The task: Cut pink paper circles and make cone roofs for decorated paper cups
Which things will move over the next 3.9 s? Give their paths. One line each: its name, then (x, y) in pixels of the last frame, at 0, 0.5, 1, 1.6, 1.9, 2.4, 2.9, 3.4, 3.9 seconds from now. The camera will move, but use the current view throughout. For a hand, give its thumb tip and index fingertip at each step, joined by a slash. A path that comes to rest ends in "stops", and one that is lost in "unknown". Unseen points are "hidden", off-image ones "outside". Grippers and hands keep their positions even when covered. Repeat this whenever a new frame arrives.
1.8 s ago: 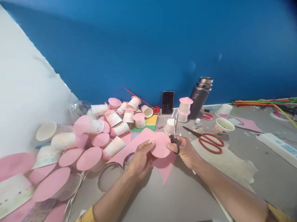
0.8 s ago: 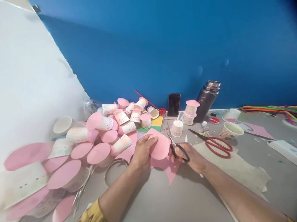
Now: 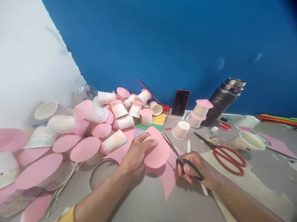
right hand: (183, 167)/(182, 178) (183, 169)/(184, 179) (179, 168)/(188, 179) (179, 170)/(187, 180) (176, 171)/(188, 179) (180, 166)/(181, 178) (181, 167)/(183, 178) (181, 170)/(182, 179) (180, 169)/(185, 179)

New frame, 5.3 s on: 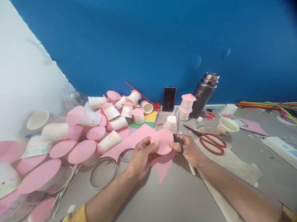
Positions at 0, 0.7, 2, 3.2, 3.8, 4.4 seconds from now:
pink paper circle: (162, 142) (166, 140) (161, 137) (169, 140) (147, 125) (158, 136)
black-handled scissors: (178, 137) (185, 128) (183, 127) (174, 158) (163, 148) (165, 154)
left hand: (162, 143)/(156, 145) (170, 145)/(166, 141) (161, 137)/(160, 135) (168, 145)/(170, 144) (147, 132)/(146, 133) (157, 140)/(160, 135)
right hand: (167, 145)/(173, 147) (174, 135)/(176, 135) (176, 131)/(176, 138) (163, 159)/(167, 163) (167, 154)/(171, 161) (166, 152)/(166, 158)

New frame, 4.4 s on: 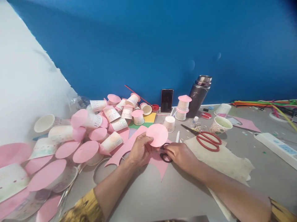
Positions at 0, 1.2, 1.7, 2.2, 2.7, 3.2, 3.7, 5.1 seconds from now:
pink paper circle: (157, 135) (164, 139) (164, 141) (164, 141) (164, 140) (164, 141) (164, 140) (164, 138)
left hand: (156, 139)/(158, 134) (167, 144)/(165, 140) (165, 142)/(165, 146) (166, 143)/(166, 147) (164, 143)/(164, 143) (163, 143)/(163, 144) (163, 140)/(161, 147) (165, 143)/(161, 143)
right hand: (164, 150)/(165, 156) (169, 141)/(172, 145) (168, 142)/(168, 136) (167, 143)/(167, 139) (168, 141)/(169, 139) (167, 142)/(168, 141) (167, 142)/(167, 141) (167, 140)/(173, 146)

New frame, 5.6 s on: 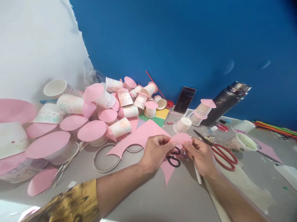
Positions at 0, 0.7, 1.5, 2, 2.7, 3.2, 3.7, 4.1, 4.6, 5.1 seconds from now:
pink paper circle: (181, 139) (178, 142) (176, 143) (177, 145) (177, 144) (174, 145) (178, 138) (176, 136) (166, 129) (160, 118)
black-handled scissors: (172, 157) (172, 157) (172, 157) (172, 157) (172, 157) (172, 157) (172, 157) (172, 157) (168, 153) (183, 138)
left hand: (179, 143)/(176, 146) (186, 148)/(177, 153) (183, 147)/(176, 151) (183, 148)/(179, 153) (186, 149)/(178, 156) (184, 150)/(176, 147) (175, 141)/(166, 135) (180, 140)/(175, 143) (168, 127)/(163, 133) (160, 116)/(157, 122)
right hand: (183, 141)/(184, 148) (180, 146)/(184, 153) (183, 146)/(187, 156) (183, 145)/(183, 153) (182, 146)/(188, 156) (181, 147)/(186, 157) (186, 140)/(185, 150) (182, 143)/(180, 151) (176, 155)/(172, 155) (187, 145)/(176, 148)

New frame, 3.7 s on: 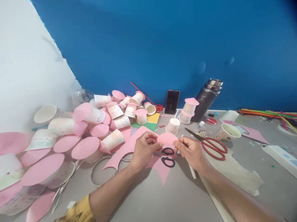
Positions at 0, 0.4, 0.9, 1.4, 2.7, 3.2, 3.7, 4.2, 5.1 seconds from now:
pink paper circle: (168, 139) (165, 138) (153, 133) (146, 125) (155, 126) (155, 127) (153, 129) (152, 132) (152, 134)
black-handled scissors: (165, 157) (165, 157) (164, 155) (171, 139) (171, 148) (170, 147) (169, 148) (169, 152) (170, 152)
left hand: (164, 143)/(156, 139) (167, 141)/(165, 145) (154, 131)/(151, 138) (145, 123)/(144, 129) (157, 124)/(154, 129) (156, 125)/(153, 129) (154, 125)/(153, 129) (154, 127)/(153, 132) (155, 131)/(153, 135)
right hand: (174, 141)/(176, 150) (171, 143)/(172, 151) (170, 156)/(167, 157) (173, 145)/(167, 149) (165, 151)/(171, 160) (164, 153)/(171, 160) (163, 153)/(173, 163) (165, 160)/(174, 166) (164, 158)/(174, 167)

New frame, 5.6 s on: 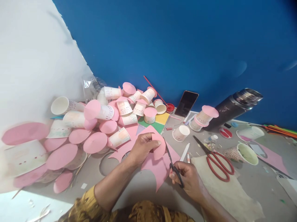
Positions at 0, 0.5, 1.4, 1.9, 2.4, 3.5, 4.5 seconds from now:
pink paper circle: (158, 146) (168, 147) (173, 154) (164, 158) (164, 159) (171, 151) (172, 151)
black-handled scissors: (173, 165) (187, 157) (186, 155) (178, 168) (178, 167) (189, 155) (192, 156)
left hand: (162, 143)/(160, 148) (169, 145)/(164, 149) (175, 151)/(172, 155) (166, 149)/(159, 157) (166, 150)/(161, 159) (178, 157)/(171, 155) (178, 157)/(170, 154)
right hand: (165, 173)/(175, 180) (178, 163)/(175, 159) (174, 162)/(179, 163) (180, 182)/(176, 178) (176, 181)/(179, 180) (176, 162)/(180, 160) (179, 163)/(181, 156)

